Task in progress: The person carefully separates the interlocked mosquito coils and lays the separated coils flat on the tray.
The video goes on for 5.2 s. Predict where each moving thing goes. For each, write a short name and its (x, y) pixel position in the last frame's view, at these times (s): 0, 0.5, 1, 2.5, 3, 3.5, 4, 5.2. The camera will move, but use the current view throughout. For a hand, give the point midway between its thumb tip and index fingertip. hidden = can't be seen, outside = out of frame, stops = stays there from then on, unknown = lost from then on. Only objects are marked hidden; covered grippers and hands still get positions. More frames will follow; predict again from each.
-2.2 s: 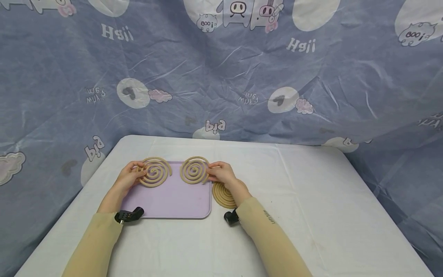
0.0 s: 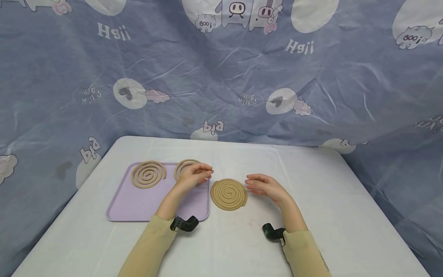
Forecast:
tan spiral mosquito coil: (228, 194) (228, 194) (228, 195) (233, 174) (231, 172) (229, 174) (227, 169) (233, 171)
tan spiral mosquito coil: (228, 194) (228, 194) (228, 195) (233, 174) (231, 172) (229, 174) (228, 169) (233, 171)
left hand: (216, 171) (222, 180) (223, 181) (224, 168) (222, 165) (227, 170) (231, 169) (236, 168)
right hand: (254, 180) (251, 183) (247, 188) (253, 169) (252, 169) (247, 167) (240, 168) (240, 169)

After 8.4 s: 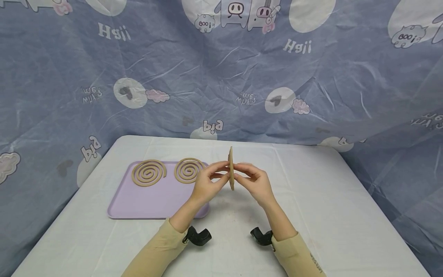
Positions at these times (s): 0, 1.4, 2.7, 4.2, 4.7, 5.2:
tan spiral mosquito coil: (230, 168) (230, 169) (230, 170) (224, 173) (220, 176) (215, 176)
tan spiral mosquito coil: (232, 168) (232, 170) (233, 172) (240, 176) (239, 179) (242, 184)
left hand: (235, 169) (234, 170) (234, 171) (229, 166) (226, 170) (220, 167)
right hand: (238, 171) (240, 171) (240, 171) (246, 167) (248, 169) (251, 169)

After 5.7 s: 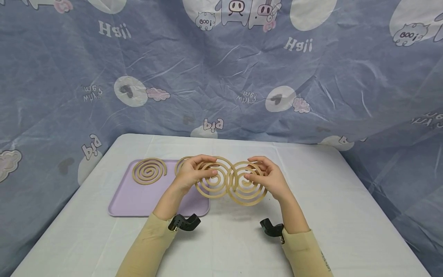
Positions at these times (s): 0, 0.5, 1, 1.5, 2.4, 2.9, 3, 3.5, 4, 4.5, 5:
tan spiral mosquito coil: (215, 177) (216, 172) (219, 172) (221, 175) (221, 176) (222, 165) (221, 164) (221, 170) (221, 159) (220, 170) (222, 161)
tan spiral mosquito coil: (247, 183) (245, 177) (246, 176) (249, 183) (249, 183) (250, 172) (249, 172) (248, 183) (248, 171) (249, 181) (247, 168)
right hand: (251, 168) (253, 163) (257, 160) (255, 167) (253, 166) (261, 155) (260, 156) (257, 168) (261, 157) (258, 167) (262, 157)

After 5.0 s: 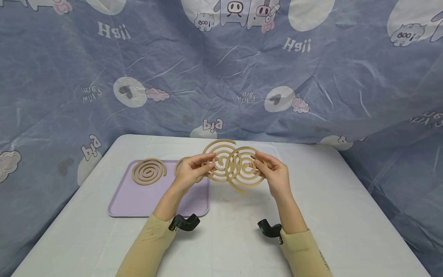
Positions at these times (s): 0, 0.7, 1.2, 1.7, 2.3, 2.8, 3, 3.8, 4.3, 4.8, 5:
tan spiral mosquito coil: (221, 161) (216, 171) (217, 164) (217, 171) (219, 168) (215, 161) (214, 161) (212, 160) (206, 164) (189, 171) (180, 174)
tan spiral mosquito coil: (246, 168) (244, 179) (249, 165) (248, 178) (251, 171) (255, 163) (255, 163) (244, 163) (239, 171) (221, 179) (214, 181)
left hand: (219, 161) (217, 164) (212, 164) (217, 165) (215, 164) (209, 158) (209, 157) (206, 155) (199, 158) (182, 165) (173, 168)
right hand: (261, 157) (256, 166) (264, 157) (257, 165) (262, 160) (271, 155) (271, 154) (267, 157) (256, 162) (241, 169) (235, 175)

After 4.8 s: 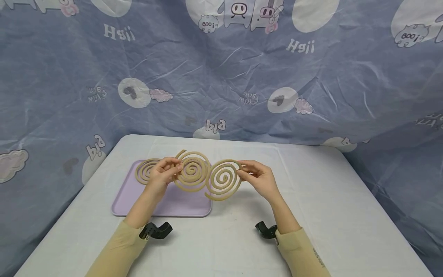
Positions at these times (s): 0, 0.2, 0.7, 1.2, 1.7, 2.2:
tan spiral mosquito coil: (192, 171) (183, 174) (162, 184) (154, 192) stops
tan spiral mosquito coil: (224, 179) (216, 181) (202, 185) (193, 192) (189, 195) (188, 195)
left hand: (185, 165) (176, 168) (156, 177) (151, 183) (150, 185) (148, 181)
right hand: (244, 169) (238, 175) (222, 178) (211, 183) (208, 188) (208, 189)

